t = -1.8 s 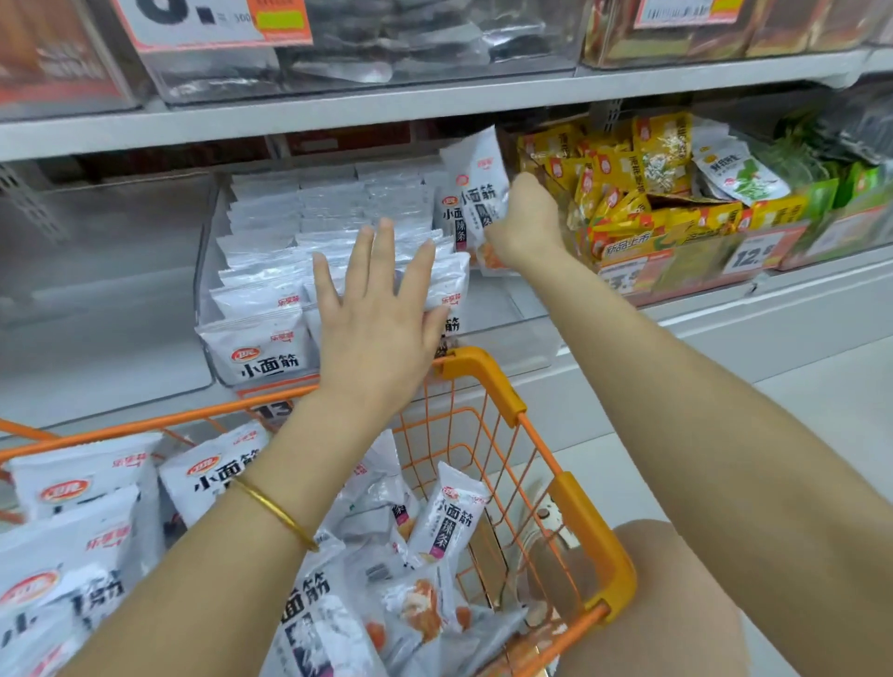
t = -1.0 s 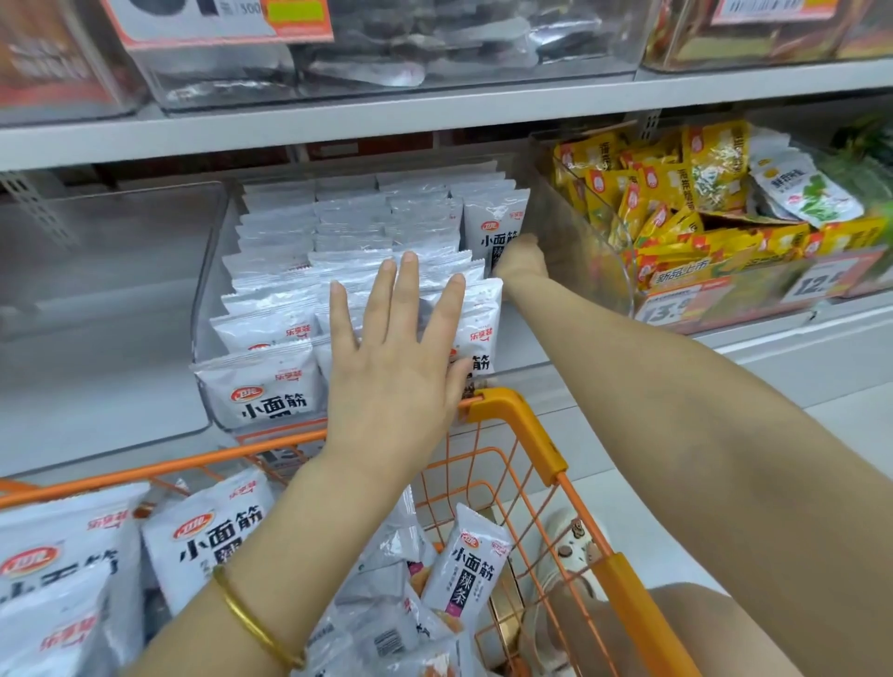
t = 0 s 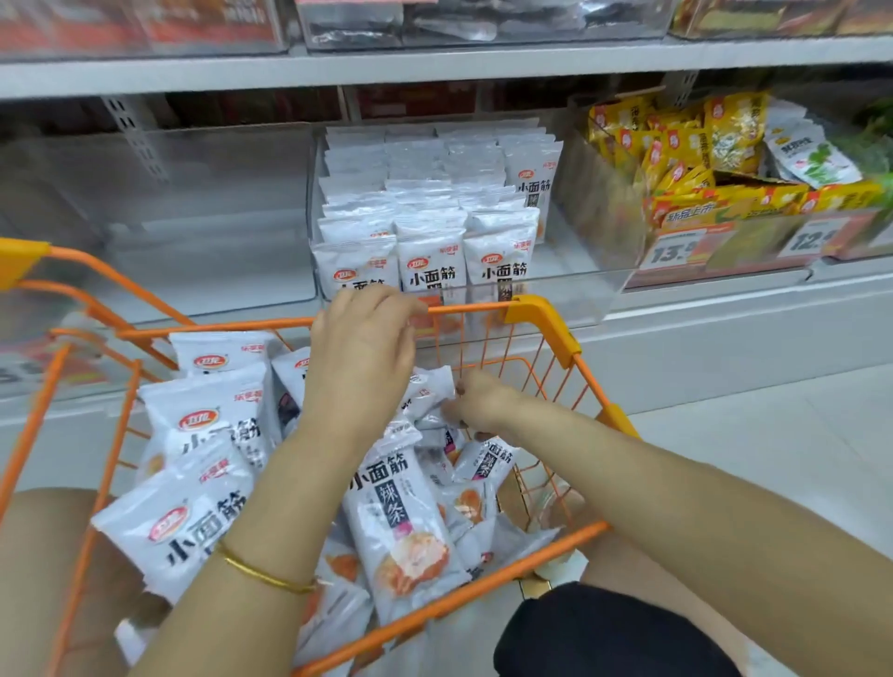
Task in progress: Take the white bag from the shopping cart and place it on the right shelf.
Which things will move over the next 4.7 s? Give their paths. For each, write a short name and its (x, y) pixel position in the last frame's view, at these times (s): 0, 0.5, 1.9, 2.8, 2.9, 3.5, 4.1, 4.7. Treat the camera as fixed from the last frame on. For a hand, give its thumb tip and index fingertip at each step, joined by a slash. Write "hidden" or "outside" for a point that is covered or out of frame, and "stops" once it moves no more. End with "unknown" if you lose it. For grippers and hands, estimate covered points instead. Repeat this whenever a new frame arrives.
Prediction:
white snack bag: (426, 395) (478, 363) (549, 181) (535, 188) stops
white snack bag: (398, 528) (398, 528) (398, 528) (398, 528) (398, 528) (517, 482) (517, 337) (604, 202)
left hand: (400, 329)/(421, 311) (482, 378)/(470, 332) (510, 246)/(496, 200) (492, 260)/(488, 218) (487, 277)/(485, 237) (464, 357)/(473, 353) (492, 364)/(474, 330) (518, 240)/(504, 182)
right hand: (441, 407)/(440, 412) (516, 348)/(515, 352) (556, 207)/(571, 188) (551, 211)/(562, 195) (572, 189)/(572, 171) (506, 473)/(494, 453) (562, 324)/(559, 319) (590, 203)/(602, 179)

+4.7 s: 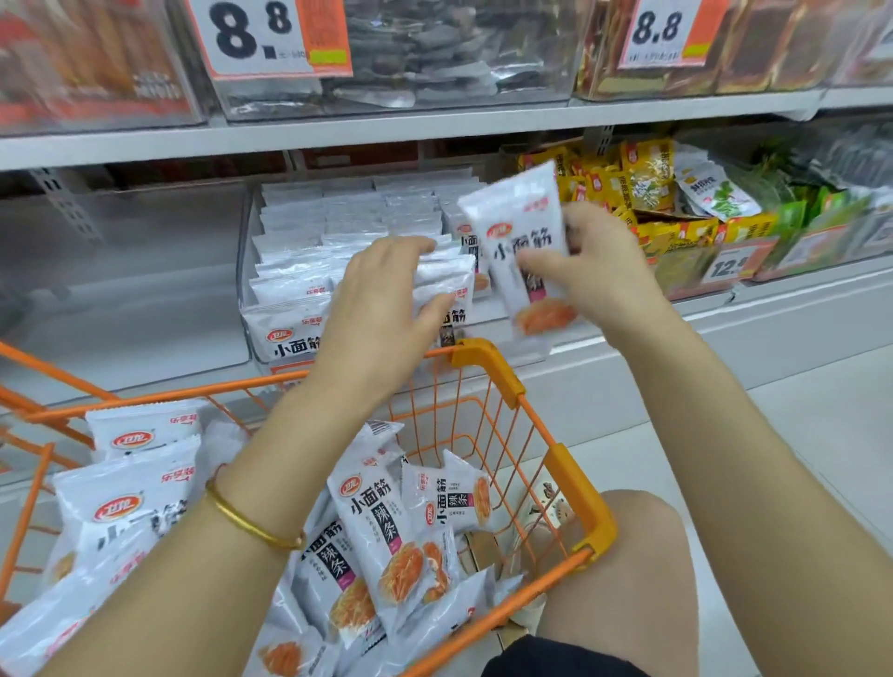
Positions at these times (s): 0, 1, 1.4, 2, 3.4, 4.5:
white snack bag: (525, 254) (473, 252) (473, 258) (473, 258) hidden hidden
white snack bag: (381, 528) (381, 528) (381, 528) (378, 536) (492, 236) (478, 272)
left hand: (448, 293)/(431, 238) (432, 311)/(431, 257) (418, 319)/(417, 280) (352, 396)/(364, 389) (446, 300)/(436, 253) (384, 392)/(393, 389)
right hand: (515, 253)/(524, 230) (476, 257)/(493, 239) (503, 251)/(512, 229) (348, 537)/(406, 509) (495, 252)/(511, 238) (436, 443)/(431, 451)

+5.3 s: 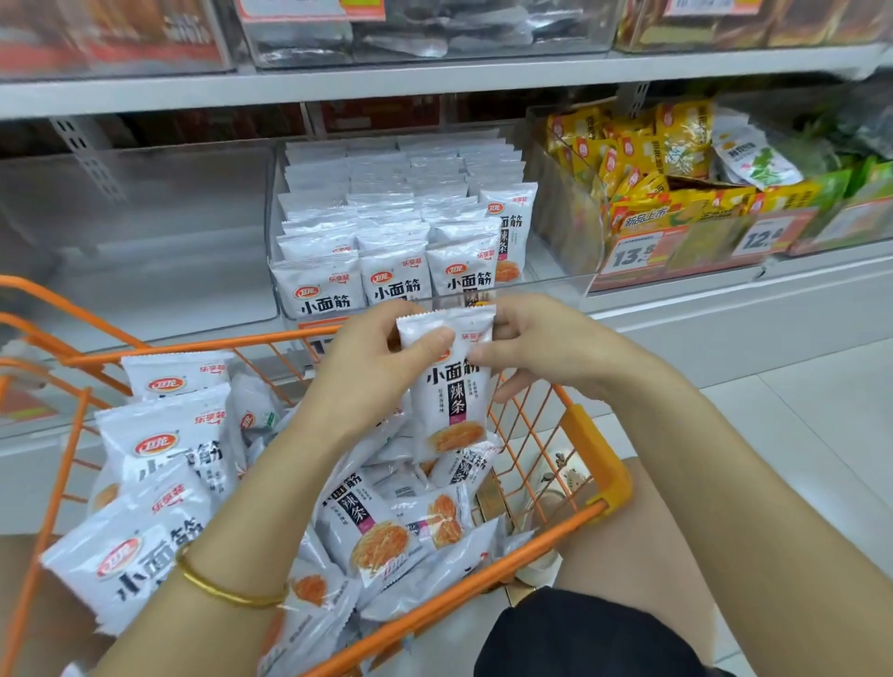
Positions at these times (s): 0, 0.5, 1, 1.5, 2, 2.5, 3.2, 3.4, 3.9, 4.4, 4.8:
white snack bag: (451, 382) (568, 177) (512, 237) (513, 238) (514, 237) (514, 237) (514, 237) (514, 237) hidden hidden hidden
white snack bag: (467, 465) (467, 465) (467, 465) (467, 465) (467, 465) (457, 469) (478, 427) (494, 392) (528, 275) (528, 228) (520, 251)
left hand: (449, 324)/(445, 331) (467, 245)/(459, 212) (464, 279)/(468, 221) (453, 289)/(458, 242) (396, 351)/(410, 346) (403, 367)/(418, 358) (441, 368)/(439, 354) (482, 393)/(484, 353) (520, 273)/(519, 267) (474, 260)/(484, 243) (460, 274)/(484, 245)
right hand: (464, 354)/(445, 341) (553, 195)/(572, 175) (526, 251)/(532, 238) (534, 248)/(533, 245) (425, 419)/(447, 429) (491, 457)/(447, 420) (458, 410)/(457, 381) (475, 374)/(470, 344) (541, 260)/(548, 261) (532, 241)/(543, 231) (527, 265)/(536, 254)

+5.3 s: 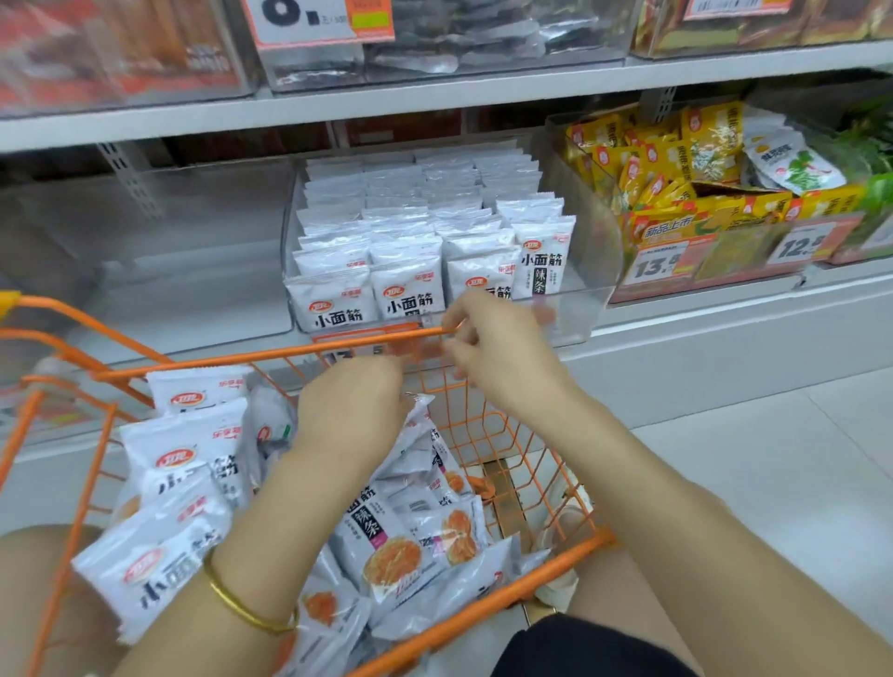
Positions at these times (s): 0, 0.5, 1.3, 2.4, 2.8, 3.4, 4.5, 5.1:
white snack bag: hidden (408, 372) (453, 365) (573, 216) (537, 259) (547, 277) hidden hidden
white snack bag: hidden hidden hidden hidden hidden hidden (562, 228) (561, 259)
left hand: (404, 384)/(392, 379) (405, 373)/(394, 374) (451, 416)/(439, 378) (491, 279)/(495, 246) (463, 282)/(481, 253) (398, 417)/(388, 382) (549, 190)/(543, 163) (550, 228)/(543, 202)
right hand: (453, 338)/(447, 325) (443, 360)/(443, 364) (493, 303)/(489, 321) (539, 214)/(602, 199) (507, 276)/(569, 244) (438, 391)/(433, 385) (540, 255)/(556, 210) (553, 250)/(576, 217)

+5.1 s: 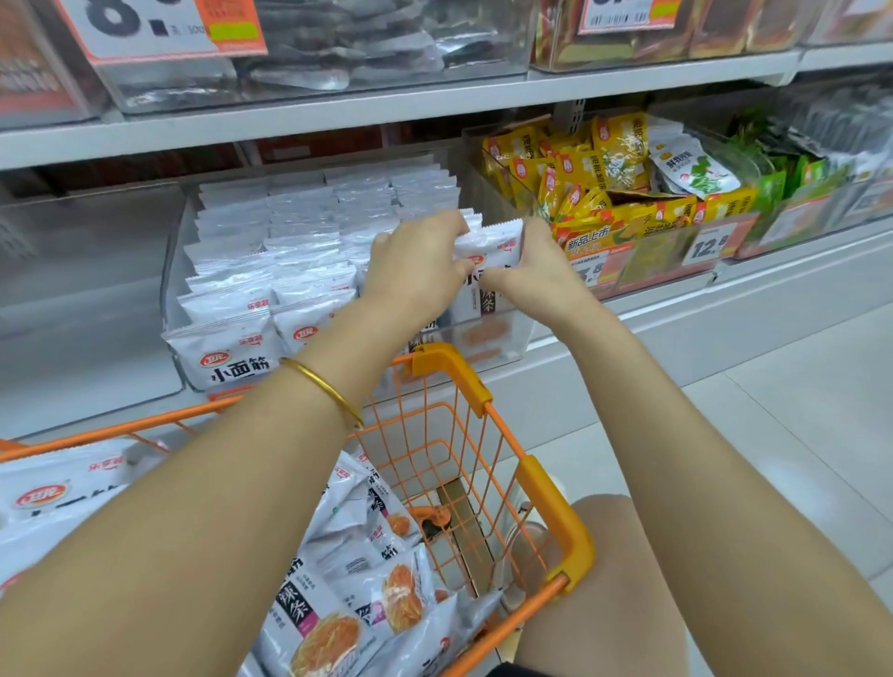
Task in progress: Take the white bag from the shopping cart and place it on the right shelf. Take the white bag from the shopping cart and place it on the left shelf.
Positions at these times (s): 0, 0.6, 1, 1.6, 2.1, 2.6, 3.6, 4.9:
orange shopping cart: (293, 537) (293, 537) (293, 537) (293, 537) (262, 546) (245, 563) (125, 627) (181, 590)
white snack bag: (487, 279) (482, 295) (486, 300) (498, 300) (498, 300) (498, 300) hidden hidden
left hand: (471, 249)/(461, 222) (463, 278)/(447, 269) (468, 286)/(452, 271) (267, 347)/(288, 318) outside outside outside outside
right hand: (477, 271)/(498, 234) (481, 305)/(494, 292) (493, 277)/(498, 272) (405, 320)/(376, 300) (238, 462)/(219, 450) (114, 543)/(92, 530) outside outside

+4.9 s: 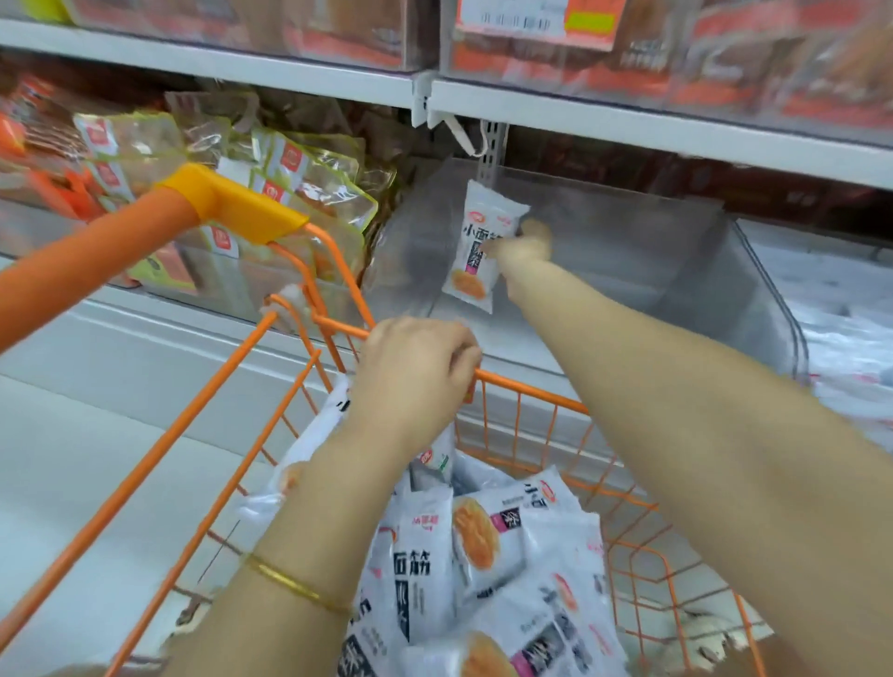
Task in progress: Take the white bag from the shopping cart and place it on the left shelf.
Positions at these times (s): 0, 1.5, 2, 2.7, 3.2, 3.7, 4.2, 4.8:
white snack bag: (481, 247) (475, 224) (475, 224) (475, 224) (475, 224) hidden hidden hidden
white snack bag: (505, 521) (502, 537) (579, 506) (567, 377) (505, 246) (469, 230) stops
left hand: (469, 346)/(468, 364) (470, 363)/(482, 346) (590, 429)/(553, 435) (576, 422)/(569, 401) (497, 337)/(474, 353) (483, 341)/(471, 372) (492, 331)/(485, 347) (420, 325)/(444, 307)
right hand: (477, 248)/(498, 235) (485, 581)/(464, 497) (546, 522)/(551, 448) (581, 299)/(585, 315) (492, 257)/(502, 249) (469, 245)/(495, 230) (486, 245)/(503, 227) (398, 468)/(417, 413)

